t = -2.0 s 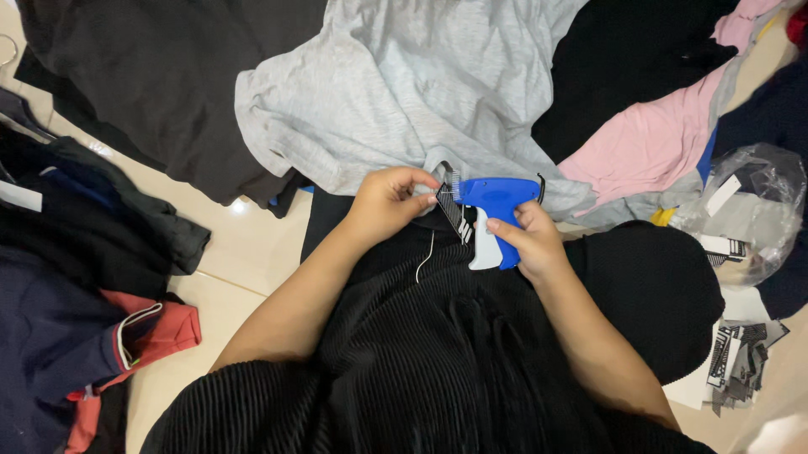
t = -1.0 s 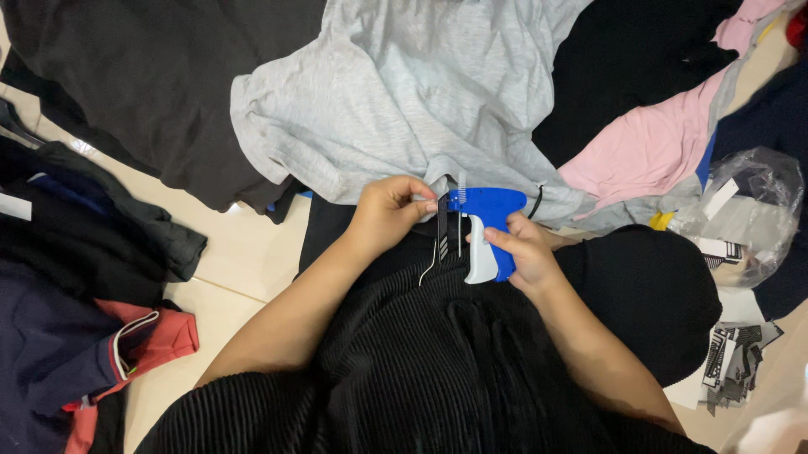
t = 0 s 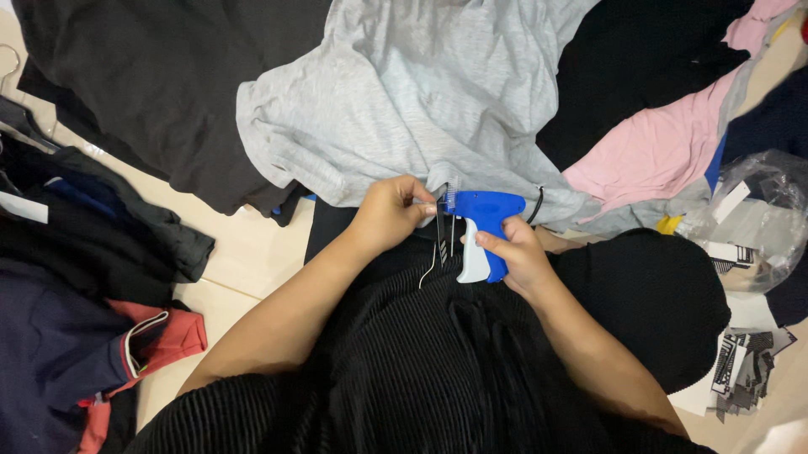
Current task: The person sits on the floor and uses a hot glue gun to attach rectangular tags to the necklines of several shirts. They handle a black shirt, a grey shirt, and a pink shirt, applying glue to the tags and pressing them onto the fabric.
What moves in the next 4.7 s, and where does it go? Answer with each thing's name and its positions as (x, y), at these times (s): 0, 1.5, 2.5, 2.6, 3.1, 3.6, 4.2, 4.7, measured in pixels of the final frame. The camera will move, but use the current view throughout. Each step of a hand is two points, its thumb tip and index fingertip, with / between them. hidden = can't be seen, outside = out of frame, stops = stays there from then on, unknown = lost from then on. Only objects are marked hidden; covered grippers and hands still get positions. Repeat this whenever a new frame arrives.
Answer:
blue and white tagging gun: (487, 218) (510, 215) (492, 196) (492, 195) (680, 204) (749, 219) (741, 217) (741, 217)
light grey T-shirt on a hanger: (423, 98) (422, 90) (427, 77) (429, 75) (446, 63) (460, 38) (486, 5) outside
black and white striped tag: (442, 232) (456, 202) (451, 193) (451, 191) (442, 178) (445, 175) hidden hidden
left hand: (435, 216)/(433, 208) (449, 200)/(457, 185) (456, 184)/(454, 173) (455, 182)/(453, 169) (418, 150)/(417, 145) (434, 167)/(420, 131) (388, 96)/(386, 57) outside
right hand: (480, 242)/(478, 228) (503, 240)/(506, 208) (508, 204)/(492, 225) (504, 206)/(497, 222) (703, 217)/(710, 200) (729, 206)/(737, 204) (632, 142)/(626, 139) (335, 119)/(329, 72)

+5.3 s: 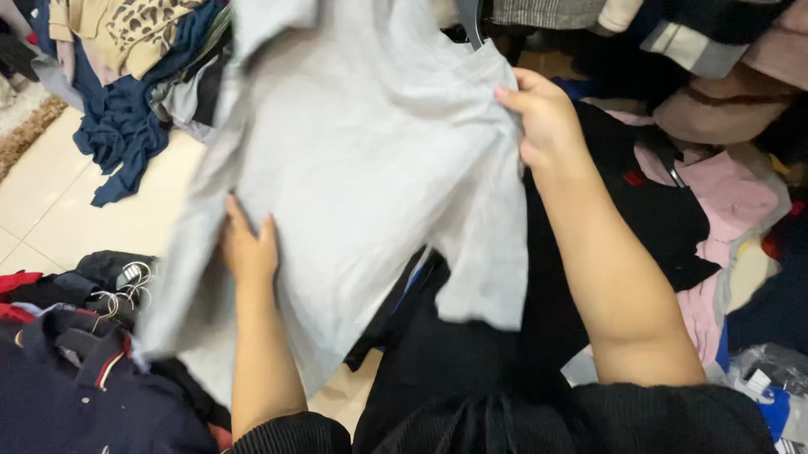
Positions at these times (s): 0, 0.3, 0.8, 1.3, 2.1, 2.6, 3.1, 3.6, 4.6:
light grey T-shirt on a hanger: (353, 177) (361, 183) (325, 165) stops
black T-shirt with red label on a hanger: (631, 214) (631, 214) (602, 228) (683, 254) (668, 353) (621, 322) (711, 271) (689, 346) (614, 331)
left hand: (268, 226)/(228, 206) (356, 251)/(335, 232) (526, 253)/(510, 241) (551, 271)/(535, 285) (552, 335)/(551, 329) (548, 318)/(551, 315) (568, 304)/(575, 303) (539, 342)/(538, 336) (523, 356)/(515, 354)
right hand: (497, 100)/(496, 80) (538, 148)/(551, 137) (617, 300)/(638, 314) (665, 313)/(668, 308) (670, 332)/(687, 327) (692, 292)/(700, 288) outside (617, 395)/(624, 387) (610, 383)/(619, 371)

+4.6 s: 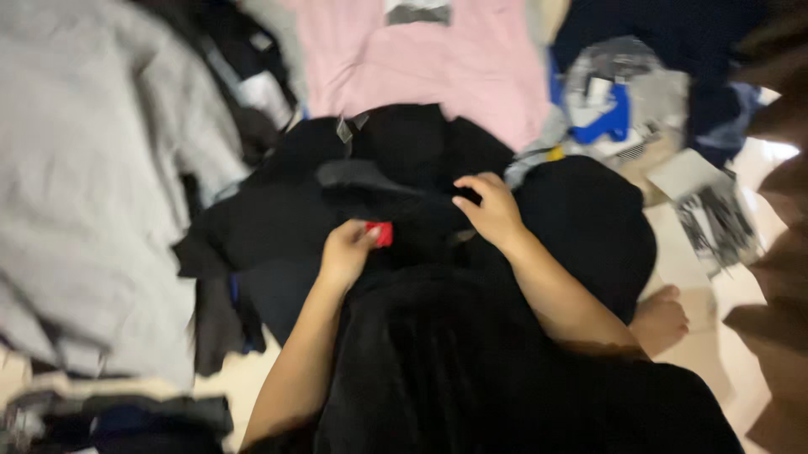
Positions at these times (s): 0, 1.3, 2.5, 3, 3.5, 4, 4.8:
blue and white tagging gun: (607, 120) (607, 120) (607, 120) (616, 101) (591, 116) (597, 111) (428, 186)
black T-shirt with red label on a hanger: (366, 202) (362, 184) (340, 199) (356, 200) (352, 203) (358, 182) (341, 181)
black and white striped tag: hidden (627, 139) (385, 237) (380, 236) (375, 240) (379, 210) (382, 206)
left hand: (378, 238)/(374, 239) (360, 231)/(356, 237) (384, 229)/(385, 224) (375, 234)/(377, 228) (369, 234)/(368, 230) (384, 206)/(376, 197) (387, 197)/(386, 188)
right hand: (459, 203)/(460, 187) (606, 145)/(616, 159) (390, 259)/(388, 250) (610, 92)/(614, 99) (576, 118)/(590, 134) (577, 114)/(597, 125) (413, 217)/(419, 191)

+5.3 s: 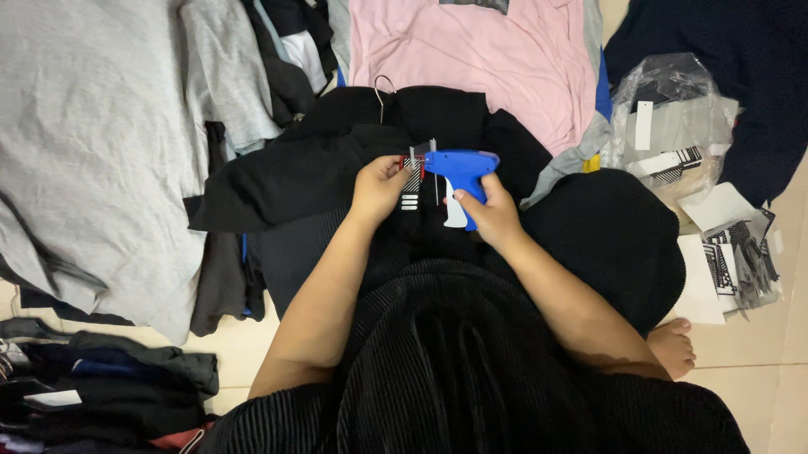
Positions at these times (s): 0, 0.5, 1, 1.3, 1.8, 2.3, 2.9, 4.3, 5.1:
blue and white tagging gun: (461, 175) (457, 179) (450, 178) (460, 178) (458, 180) (462, 173) (684, 131) (651, 141) (651, 141)
black T-shirt with red label on a hanger: (372, 149) (372, 150) (370, 150) (373, 150) (370, 150) (374, 148) (394, 149) (361, 165) outside
black and white striped tag: (410, 184) (410, 185) (411, 190) (414, 194) (422, 198) (419, 192) (406, 183) (418, 175) (103, 325)
left hand: (415, 174)/(414, 164) (415, 179)/(414, 167) (415, 186)/(418, 171) (407, 180)/(412, 175) (417, 181)/(419, 175) (409, 176)/(411, 173) (395, 159)/(400, 167) (399, 178)/(401, 169) (133, 245)/(124, 276)
right hand: (458, 200)/(468, 178) (456, 208)/(464, 183) (447, 206)/(452, 185) (471, 186)/(453, 187) (474, 179)/(446, 198) (479, 175)/(456, 187) (674, 117)/(654, 130) (489, 160)/(490, 139) (106, 399)/(73, 283)

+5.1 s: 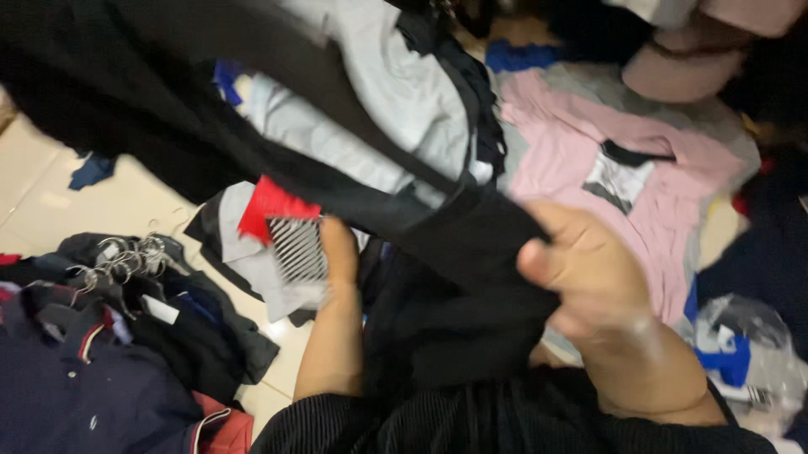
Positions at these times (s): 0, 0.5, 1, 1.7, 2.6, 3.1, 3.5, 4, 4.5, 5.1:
black T-shirt with red label on a hanger: (290, 145) (293, 82) (332, 118) (416, 142) stops
pink printed T-shirt on a hanger: (612, 183) (612, 183) (612, 183) (616, 201) (606, 282) (568, 273) (643, 223) (594, 199) (538, 219) (530, 227)
black and white striped tag: (299, 261) outside (422, 79) stops
left hand: (330, 225)/(307, 242) (154, 152)/(108, 124) (354, 237)/(345, 225) (523, 255)/(522, 242) (515, 327)/(525, 326) (525, 310)/(522, 306) (560, 260)/(559, 244) (538, 256)/(547, 244) (519, 277)/(516, 276) (512, 305)/(508, 305)
right hand: (515, 260)/(492, 212) outside (503, 164)/(518, 153) (571, 322)/(574, 312) (585, 308)/(578, 300) (598, 286)/(608, 277) (733, 236)/(740, 253) (645, 293)/(647, 289) (571, 321)/(570, 328) (554, 319)/(561, 311)

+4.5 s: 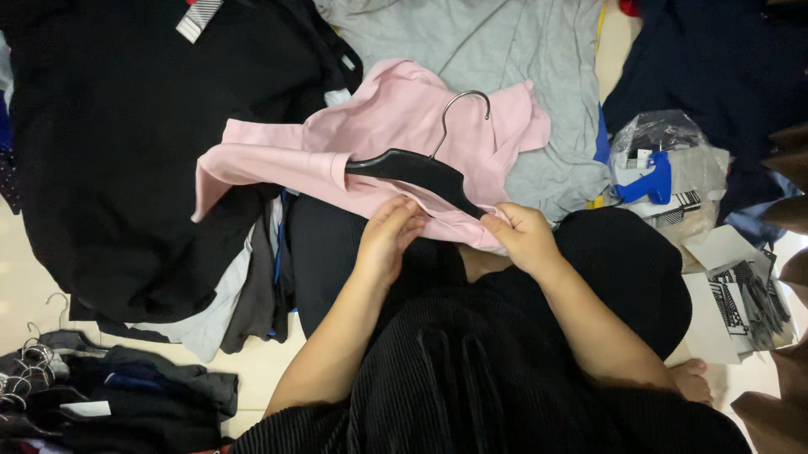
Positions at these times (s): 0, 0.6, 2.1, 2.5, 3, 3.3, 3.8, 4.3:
pink printed T-shirt on a hanger: (385, 151) (394, 158) (402, 150) stops
left hand: (415, 211)/(416, 208) (430, 234)/(427, 235) (432, 236)/(434, 233) (428, 234)/(427, 236) (434, 236)/(434, 228) (427, 236)/(432, 235) (425, 242)/(430, 235) (430, 231)/(432, 223)
right hand: (489, 225)/(492, 232) (476, 228)/(479, 217) (440, 232)/(441, 228) (439, 234)/(439, 229) (438, 232)/(441, 229) stops

